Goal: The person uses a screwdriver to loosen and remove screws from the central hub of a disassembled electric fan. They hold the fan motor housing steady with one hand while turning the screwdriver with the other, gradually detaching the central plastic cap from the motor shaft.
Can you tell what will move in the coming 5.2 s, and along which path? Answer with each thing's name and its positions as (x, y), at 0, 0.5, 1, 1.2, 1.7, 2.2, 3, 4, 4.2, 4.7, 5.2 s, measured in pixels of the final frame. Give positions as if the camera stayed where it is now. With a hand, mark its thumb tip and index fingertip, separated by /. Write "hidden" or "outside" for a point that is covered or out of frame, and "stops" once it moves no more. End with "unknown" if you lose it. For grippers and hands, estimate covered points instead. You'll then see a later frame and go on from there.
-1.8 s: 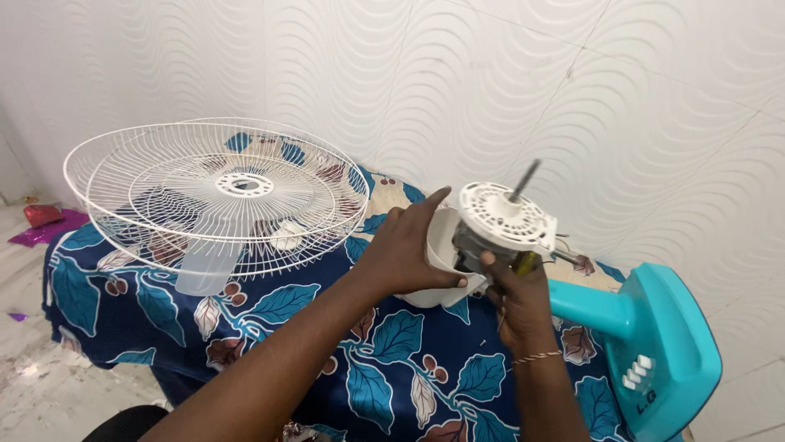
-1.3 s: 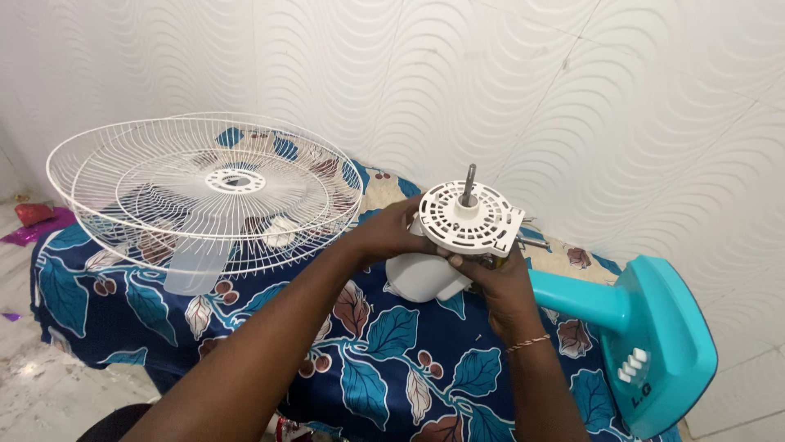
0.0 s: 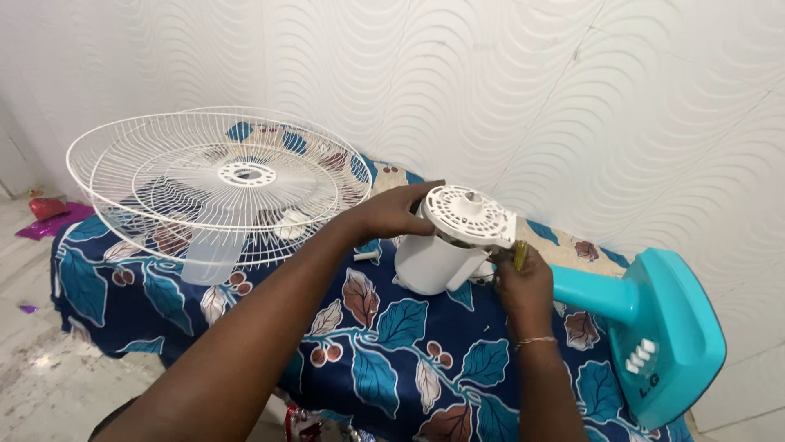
fan motor with white vented cap and metal shaft: (467, 219) (464, 225) (469, 230) (463, 229) (467, 232) (463, 235) (457, 238) (495, 196) (511, 189) (488, 253) (443, 290)
white plastic motor housing: (435, 260) (432, 263) (434, 270) (432, 272) (434, 267) (429, 268) (429, 268) (438, 263) (442, 266) (418, 272) (464, 220)
yellow-handled screwdriver: (520, 257) (520, 259) (512, 283) (515, 253) (528, 252) (536, 251) (484, 293) (474, 289) (475, 290) (499, 293) (519, 296)
left hand: (430, 234)/(442, 188) (430, 253)/(450, 193) (451, 258)/(445, 191) (451, 257)/(445, 192) (475, 225)/(476, 180) (475, 221)/(472, 210) (465, 221)/(467, 211) (531, 120)/(530, 112) (553, 109)/(547, 98) (525, 172)/(524, 160) (470, 237)/(470, 228)
right hand: (494, 252)/(492, 249) (497, 255)/(490, 243) (510, 241)/(503, 231) (497, 233)/(488, 225) (504, 237)/(497, 226) (518, 232)/(508, 227) (453, 287)/(499, 263) (429, 299)/(496, 255) (432, 292)/(499, 253) (460, 281)/(481, 255) (499, 300)/(502, 293)

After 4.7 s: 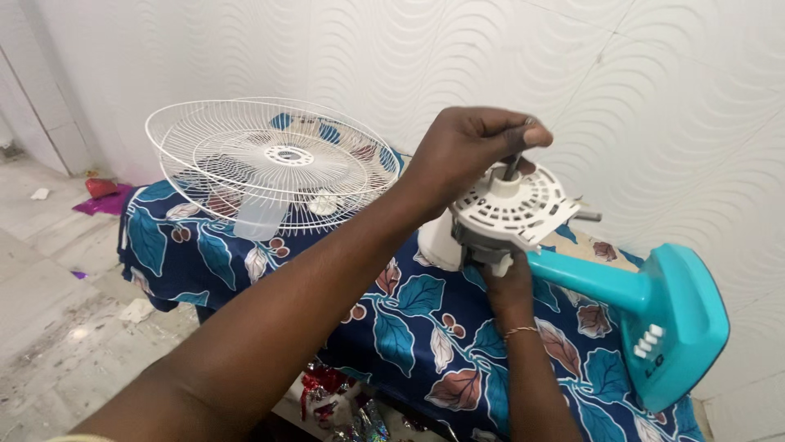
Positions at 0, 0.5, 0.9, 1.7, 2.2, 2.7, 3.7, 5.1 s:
fan motor with white vented cap and metal shaft: (503, 212) (461, 256) (460, 269) (452, 265) (448, 257) stops
white plastic motor housing: (439, 242) (472, 194) stops
yellow-handled screwdriver: (511, 275) (530, 281) (528, 261) (482, 259) (477, 249) (480, 244) (481, 269) (476, 256)
left hand: (537, 140)/(538, 136) (488, 208)/(488, 203) (489, 232)/(489, 224) (472, 231)/(482, 225) (466, 220)/(474, 223) (462, 215)/(472, 215) (469, 235)/(474, 223) (455, 256)/(478, 220)
right hand: (476, 261)/(496, 240) (511, 284)/(514, 279) (472, 275)/(508, 245) (440, 304)/(467, 223) (445, 297)/(465, 220) (452, 286)/(466, 218) (450, 286)/(459, 251) (460, 266)/(474, 248)

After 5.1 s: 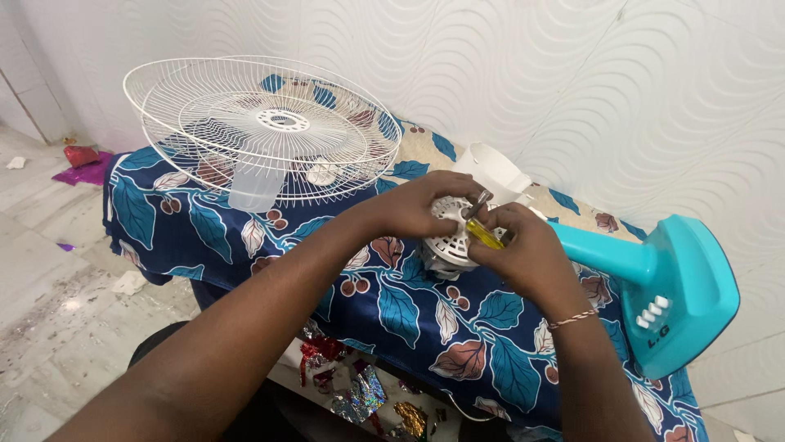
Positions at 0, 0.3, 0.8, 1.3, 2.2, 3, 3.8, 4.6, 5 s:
fan motor with white vented cap and metal shaft: (454, 236) (458, 231) (454, 230) (455, 230) (460, 229) (461, 229) (468, 237) stops
yellow-handled screwdriver: (485, 236) (492, 234) (487, 237) (488, 237) (496, 232) (508, 241) (566, 242) (544, 245) (539, 248)
left hand: (463, 237)/(487, 199) (458, 265)/(480, 206) (450, 268)/(473, 202) (453, 272)/(475, 204) (459, 276)/(462, 200) (449, 272)/(443, 188) (449, 271)/(453, 199) (444, 271)/(468, 215) (441, 272)/(467, 224)
right hand: (468, 246)/(482, 228) (476, 243)/(488, 234) (472, 247)/(487, 236) (470, 242)/(483, 231) (480, 240)/(482, 231) (493, 242)/(503, 229) (552, 225)/(563, 229) (531, 230)/(543, 232) (526, 234)/(542, 236)

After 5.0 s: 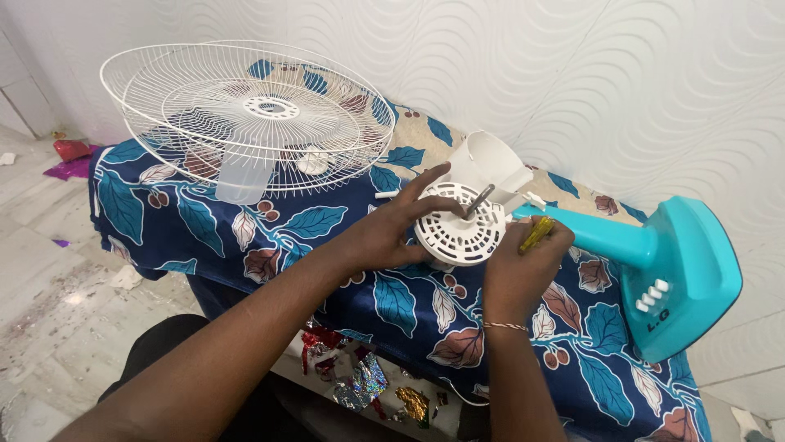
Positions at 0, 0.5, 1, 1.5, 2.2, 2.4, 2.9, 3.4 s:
yellow-handled screwdriver: (536, 235) (536, 236) (535, 235) (536, 236) (498, 227) (491, 238) (489, 242) (527, 210)
left hand: (436, 262)/(462, 212) (434, 261)/(461, 218) (432, 257)/(457, 230) (431, 256)/(456, 229) stops
right hand: (523, 221)/(540, 222) (524, 221)/(542, 221) (524, 222)/(541, 221) (523, 223)/(541, 223) (472, 226)/(484, 223) (463, 234)/(476, 223) (464, 242)/(470, 225) (501, 220)/(510, 219)

